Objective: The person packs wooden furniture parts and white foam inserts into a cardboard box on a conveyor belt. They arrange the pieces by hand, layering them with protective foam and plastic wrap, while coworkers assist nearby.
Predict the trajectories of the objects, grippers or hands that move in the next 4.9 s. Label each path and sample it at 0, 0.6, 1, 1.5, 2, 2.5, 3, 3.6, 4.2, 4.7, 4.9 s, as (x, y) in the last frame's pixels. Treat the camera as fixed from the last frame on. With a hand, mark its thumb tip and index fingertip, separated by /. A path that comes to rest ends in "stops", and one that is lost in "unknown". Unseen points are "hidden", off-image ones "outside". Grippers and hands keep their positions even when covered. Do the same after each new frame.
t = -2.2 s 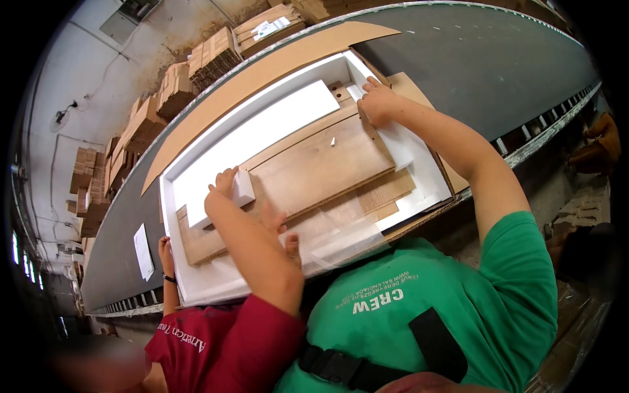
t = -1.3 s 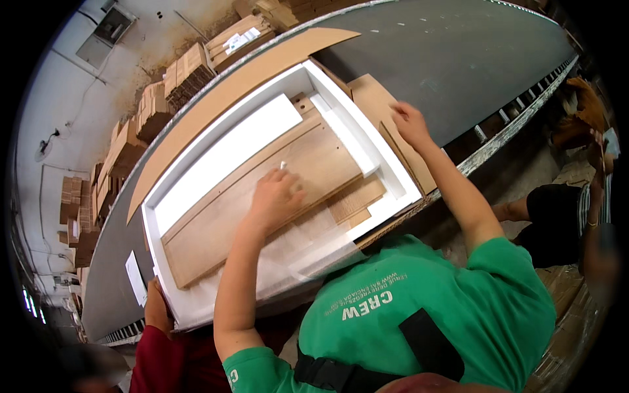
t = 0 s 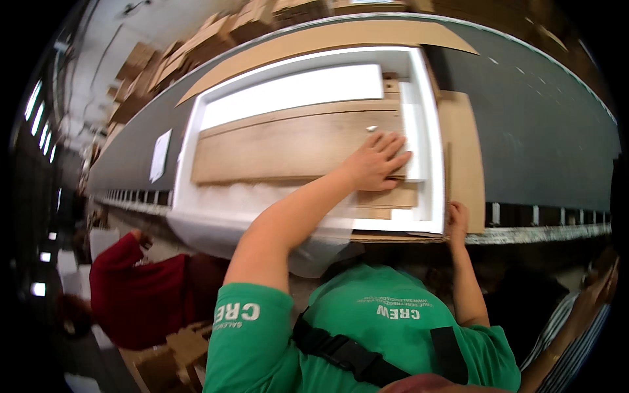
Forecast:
stack of wooden panels: (295, 143) (295, 143) (295, 143) (295, 143) (295, 143) (295, 143) (295, 143) (284, 137) (282, 139) (267, 147) (267, 145)
long white foam-topped board: (290, 90) (290, 90) (290, 90) (285, 94) (289, 73) (286, 66) (372, 55) stops
left hand: (395, 182)/(409, 153) (302, 175)/(311, 141) (266, 182)/(267, 147) (266, 183)/(266, 147) (265, 180)/(265, 146) (257, 174)/(259, 143) (240, 185)/(245, 156) (230, 178)/(230, 154) (279, 176)/(286, 158) (286, 175)/(290, 163) (285, 176)/(290, 163)
right hand: (444, 214)/(445, 209) (474, 176)/(475, 165) (411, 106)/(405, 97) (382, 65)/(379, 80) (367, 35)/(378, 33) (362, 26)/(357, 28) (354, 182)/(340, 149) (360, 174)/(346, 147) (320, 110)/(347, 103) (317, 113)/(345, 105) (314, 107)/(341, 108)

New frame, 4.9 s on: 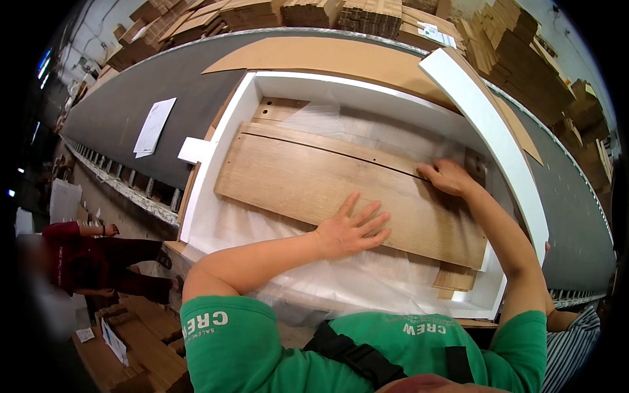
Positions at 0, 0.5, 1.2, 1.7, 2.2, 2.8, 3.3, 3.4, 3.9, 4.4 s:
stack of wooden panels: (346, 190) (346, 185) (349, 146) (377, 139) (389, 147) (384, 152) (384, 152) (384, 152) (383, 141) (369, 135)
short white foam strip: (489, 239) (489, 239) (489, 239) (489, 239) (489, 239) (479, 220) (482, 214) (484, 214) (493, 216) (488, 177)
left hand: (369, 241)/(384, 231) (369, 237)/(387, 229) (373, 194)/(391, 168) (337, 167)/(352, 144) (347, 196)/(348, 168) (324, 246)/(314, 233) (325, 243)/(314, 230) (323, 241)/(311, 227) (398, 198)/(400, 174) (404, 193)/(424, 165)
right hand: (420, 169)/(434, 175) (402, 151)/(418, 166) (422, 175)/(421, 144) (457, 197)/(449, 173) (440, 222)/(437, 204) (464, 248)/(470, 228) (472, 236)/(481, 223) (477, 237)/(484, 226) (489, 238)/(493, 220) (480, 198)/(485, 180)

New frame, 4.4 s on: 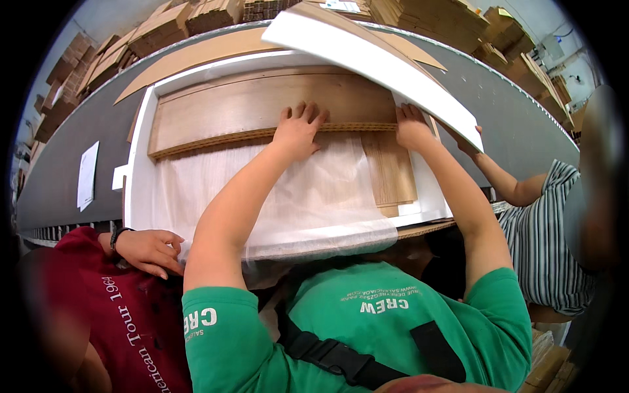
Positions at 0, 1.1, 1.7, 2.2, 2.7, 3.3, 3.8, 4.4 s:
long white foam-topped board: (383, 64) (331, 97) (280, 154) (268, 169) (281, 157) (291, 155) (292, 154) (284, 150)
short white foam strip: (403, 106) hidden hidden hidden (390, 98) stops
left hand: (317, 144)/(326, 111) (308, 194)/(326, 155) (280, 164)/(292, 138) (256, 182)/(264, 157) (247, 203)/(254, 159) (241, 205)/(248, 163) (212, 204)/(223, 155) (211, 192)/(217, 153)
right hand: (401, 128)/(401, 110) (476, 101)/(468, 107) (423, 102)/(423, 109) (382, 123)/(384, 128) (373, 123)/(379, 114) (380, 139)/(381, 138) (377, 143)/(378, 134) (375, 172)/(372, 140)

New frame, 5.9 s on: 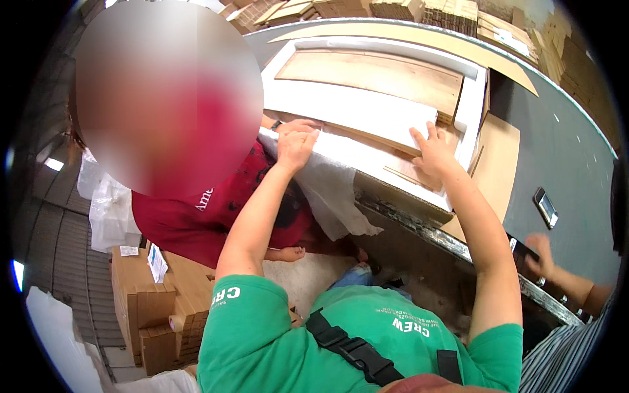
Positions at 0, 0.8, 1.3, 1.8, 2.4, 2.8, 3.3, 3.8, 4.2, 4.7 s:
long narrow taped cardboard box: hidden hidden hidden (122, 321) (124, 322) (132, 315) (122, 293) (164, 300) (163, 260) (165, 135)
left hand: (316, 132)/(314, 140) (299, 266)/(308, 267) (267, 304)/(270, 304) (237, 305)/(240, 305) (179, 322)/(182, 323) (168, 314)/(172, 314) (140, 304)/(145, 303) (163, 299)/(167, 308) (152, 248)/(169, 249) (164, 120)/(175, 109)
right hand: (423, 152)/(417, 127) (334, 204)/(339, 204) (278, 287)/(281, 286) (217, 295)/(215, 292) (136, 310)/(127, 304) (131, 308)/(132, 311) (127, 269)/(139, 289) (141, 262)/(154, 288) (171, 264)/(189, 278) (174, 187)/(174, 163)

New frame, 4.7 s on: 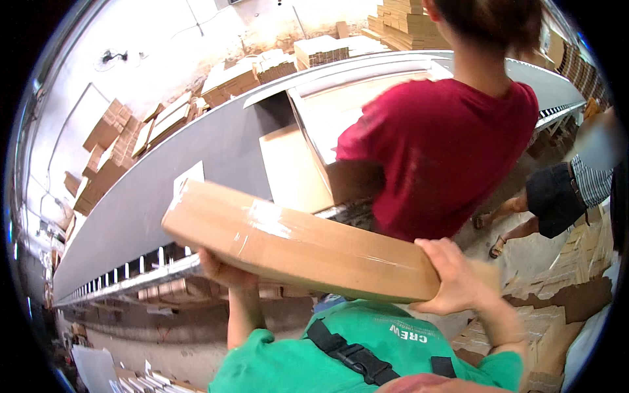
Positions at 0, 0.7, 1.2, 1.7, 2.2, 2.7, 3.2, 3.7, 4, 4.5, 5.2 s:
long white foam-topped board: (412, 119) (412, 119) (412, 119) (412, 119) (412, 119) (369, 127) (371, 132) (382, 132) (374, 127) stops
long narrow taped cardboard box: (300, 246) (242, 170) (280, 111) (349, 118) (382, 124) (397, 130) (400, 133) (405, 126) (414, 121) (418, 118) (398, 127)
left hand: (190, 257)/(202, 219) (147, 206)/(153, 193) (206, 170)/(213, 160) (315, 152)/(302, 130) (318, 175)/(307, 143) (351, 128)/(353, 120) (340, 143)/(344, 133) (349, 137)/(353, 126) (411, 128)/(409, 109) (414, 140)/(411, 120) (363, 131)/(360, 120)
right hand: (415, 301)/(416, 242) (253, 151)/(258, 128) (374, 90)/(340, 67) (438, 117)/(415, 99) (433, 126)/(420, 112) (445, 103)/(447, 95) (452, 103)/(454, 101) (450, 104)/(452, 102) (461, 109)/(458, 109) (462, 120)/(461, 115) (442, 123)/(444, 124)

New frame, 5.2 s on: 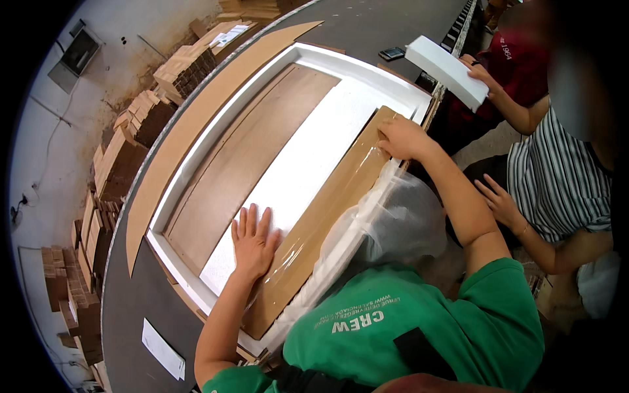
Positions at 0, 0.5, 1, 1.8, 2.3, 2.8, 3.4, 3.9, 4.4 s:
long narrow taped cardboard box: (326, 216) (305, 240) (305, 240) (305, 240) (305, 240) (305, 240) hidden hidden hidden
left hand: (279, 228)/(267, 205) (269, 226)/(262, 209) (255, 236)/(240, 214) (232, 231)/(216, 214) (229, 231)/(215, 217) (240, 231)/(225, 212) (294, 235)/(287, 210) (476, 364)/(476, 357) outside
right hand: (383, 141)/(387, 137) (359, 159)/(356, 144) (329, 172)/(329, 162) (324, 169)/(324, 154) (325, 158)/(330, 142) (336, 152)/(341, 133) (426, 302)/(432, 296) (412, 374)/(411, 373) outside

